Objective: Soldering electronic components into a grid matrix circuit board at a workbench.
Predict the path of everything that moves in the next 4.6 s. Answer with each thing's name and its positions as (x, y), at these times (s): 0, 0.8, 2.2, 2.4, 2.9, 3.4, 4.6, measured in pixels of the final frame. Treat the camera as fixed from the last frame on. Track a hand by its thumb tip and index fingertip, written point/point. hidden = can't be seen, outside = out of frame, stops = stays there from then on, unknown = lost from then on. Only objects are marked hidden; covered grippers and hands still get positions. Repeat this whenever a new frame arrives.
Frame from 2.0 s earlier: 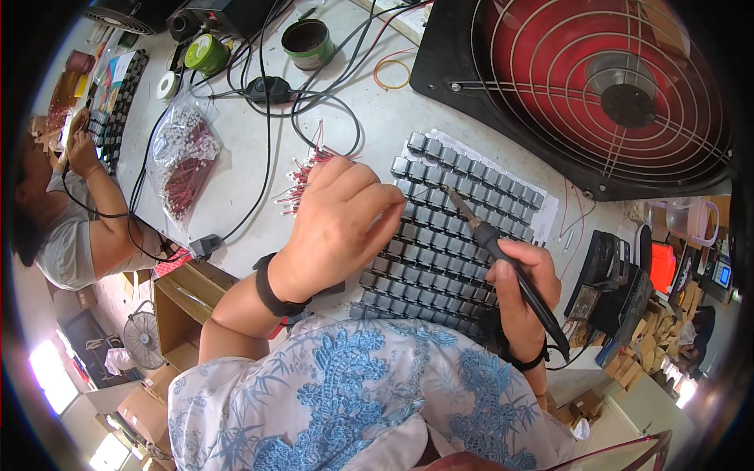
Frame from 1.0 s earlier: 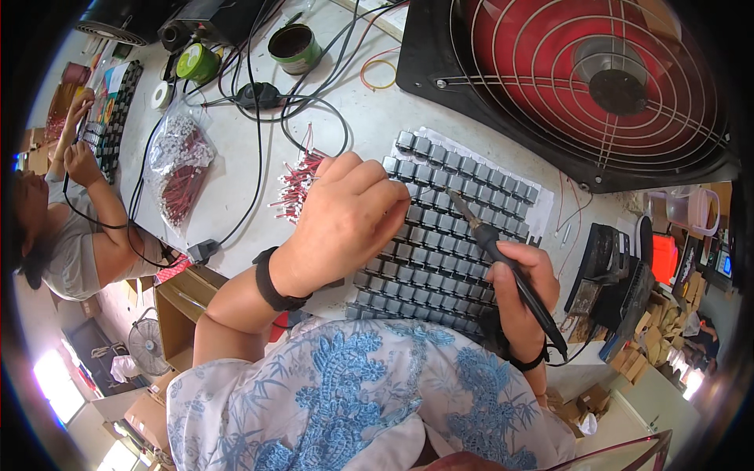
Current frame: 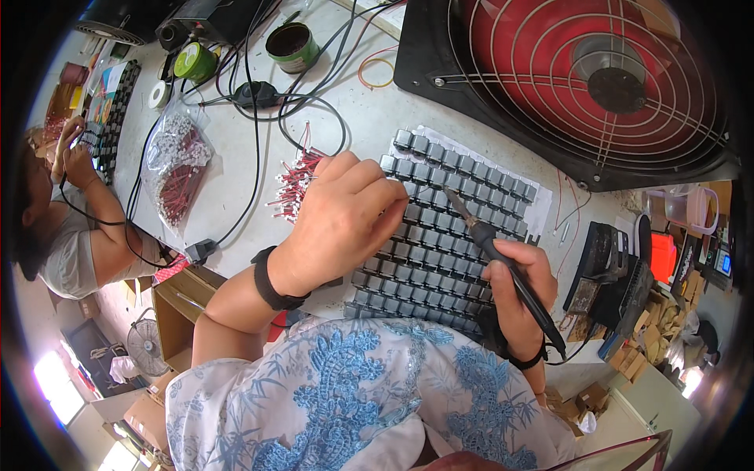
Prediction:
black soldering iron: (496, 251) (500, 252) (502, 253) (500, 252) (505, 252) (563, 257) (575, 319)
thin silver solder wire: (418, 197) (425, 195) (413, 177) (409, 176) (404, 173) (250, 152) hidden
left hand: (394, 202)/(399, 198) (401, 203)/(408, 196) (386, 180)/(392, 176) (383, 180)/(386, 175) (378, 178)/(381, 171) (240, 172)/(238, 164) (336, 226)/(356, 160)
right hand: (489, 265)/(498, 244) (495, 265)/(503, 245) (498, 269)/(508, 249) (494, 267)/(503, 247) (504, 267)/(511, 247) (576, 276)/(576, 253) (568, 329)/(583, 307)

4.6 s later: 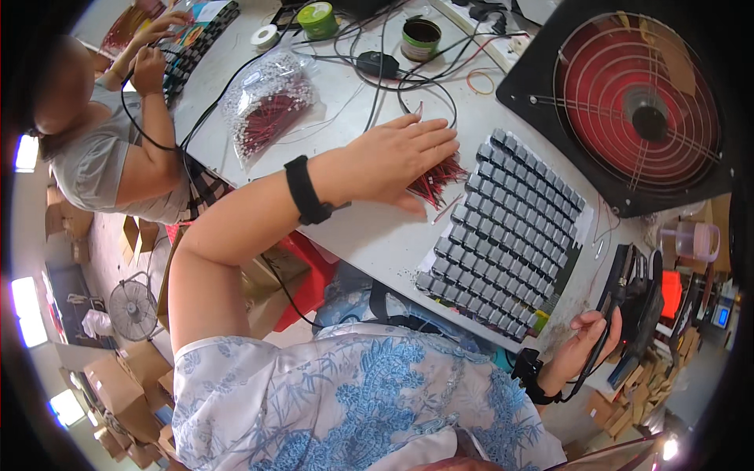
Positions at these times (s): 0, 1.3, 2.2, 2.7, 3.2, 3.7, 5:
black soldering iron: (608, 316) (561, 298) (584, 321) (586, 323) (585, 315) (584, 318) (546, 310)
red lead wire with white connector: hidden hidden (448, 180) (451, 170) (451, 168) (441, 181) (401, 225)
left hand: (417, 201)/(456, 143) (441, 294)/(461, 227) (433, 180)/(435, 175) (436, 175)/(437, 166) (435, 175)/(430, 167) (427, 185)/(426, 177) (379, 222)/(380, 214)
right hand: (603, 323)/(614, 307) (501, 328)/(546, 302) (564, 328)/(581, 310) (569, 334)/(583, 316) (571, 326)/(581, 308) (572, 330)/(581, 311) (545, 362)/(553, 312)

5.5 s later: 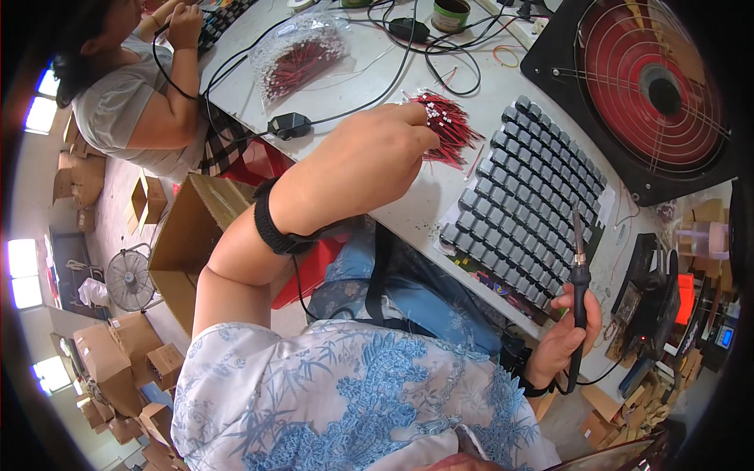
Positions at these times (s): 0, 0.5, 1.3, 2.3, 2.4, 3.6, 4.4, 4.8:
black soldering iron: (580, 286) (579, 286) (571, 292) (512, 301) (512, 301) (522, 308) (510, 309) (515, 310)
left hand: (415, 150)/(436, 144) (397, 152)/(407, 144) (400, 195)/(406, 187) (419, 246)/(418, 243) (420, 246)/(418, 244) (421, 243)/(420, 239) (429, 252)/(432, 248) (429, 252)/(431, 248)
right hand: (579, 342)/(586, 289) (579, 339)/(586, 290) (569, 346)/(578, 294) (500, 306)/(516, 297) (500, 306)/(515, 297) (517, 313)/(535, 303) (499, 315)/(515, 306) (507, 316)/(522, 308)

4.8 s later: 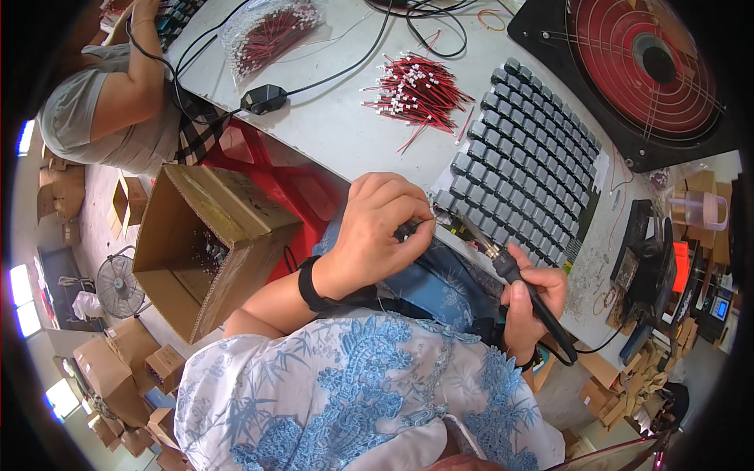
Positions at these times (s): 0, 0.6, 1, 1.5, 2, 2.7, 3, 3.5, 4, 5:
black soldering iron: (517, 279) (529, 277) (536, 274) (542, 282) (513, 282) (521, 282) (511, 280) (519, 282) stops
red lead wire with white connector: (435, 217) (433, 214) (414, 229) (414, 229) hidden hidden hidden hidden hidden hidden
red lead wire with white connector: (412, 140) (412, 140) (423, 166) (436, 202) (437, 216) stops
left hand: (421, 222)/(425, 217) (421, 211)/(421, 196) (403, 147)/(418, 141) (427, 196)/(432, 187) (422, 225)/(423, 222) (421, 226)/(422, 223) (421, 225)/(421, 223) (421, 225)/(420, 223) (421, 224)/(421, 222) (433, 236)/(438, 230)
right hand: (509, 285)/(524, 276) (529, 279)/(542, 274) (540, 281)/(551, 275) (543, 288)/(555, 281) (515, 284)/(525, 278) (514, 290)/(528, 280) (503, 289)/(518, 277) (521, 284)/(530, 279) (515, 289)/(530, 279) (510, 294)/(525, 284)

